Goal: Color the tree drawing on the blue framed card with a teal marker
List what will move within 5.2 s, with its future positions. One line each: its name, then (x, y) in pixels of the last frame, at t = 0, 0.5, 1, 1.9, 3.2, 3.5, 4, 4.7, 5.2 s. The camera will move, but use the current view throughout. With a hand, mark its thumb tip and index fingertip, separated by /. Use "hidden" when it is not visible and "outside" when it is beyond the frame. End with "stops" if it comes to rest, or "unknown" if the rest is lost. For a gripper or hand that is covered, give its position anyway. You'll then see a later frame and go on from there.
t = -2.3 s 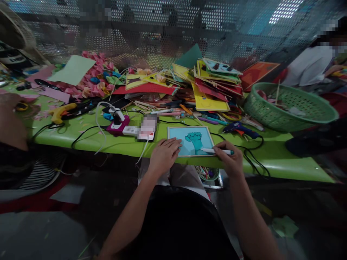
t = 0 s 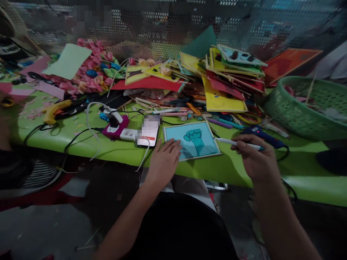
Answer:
white marker with teal end: (240, 144) (225, 139) (225, 139) (224, 138) (226, 140) (226, 139) (227, 139) (230, 141) (227, 141)
right hand: (235, 143)/(236, 141) (218, 136)/(222, 139) (217, 138)/(221, 140) (217, 137)/(221, 140) (218, 138)/(223, 142) (219, 138)/(223, 142) (219, 137)/(223, 141) (221, 139)/(226, 143) (220, 140)/(224, 144)

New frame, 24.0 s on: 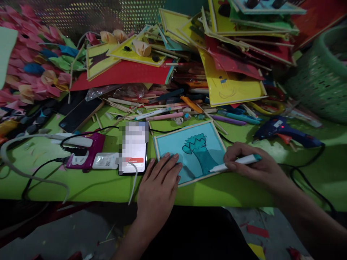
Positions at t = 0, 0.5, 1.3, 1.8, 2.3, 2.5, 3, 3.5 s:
white marker with teal end: (235, 164) (235, 162) (239, 162) (247, 153) (240, 154) (239, 157) (237, 155) (235, 159)
right hand: (226, 163)/(230, 165) (226, 163)/(229, 164) (229, 158)/(233, 162) (238, 150)/(238, 153) (230, 154)/(232, 155) (228, 155)/(230, 157) (228, 155)/(229, 157) (226, 159)/(228, 159)

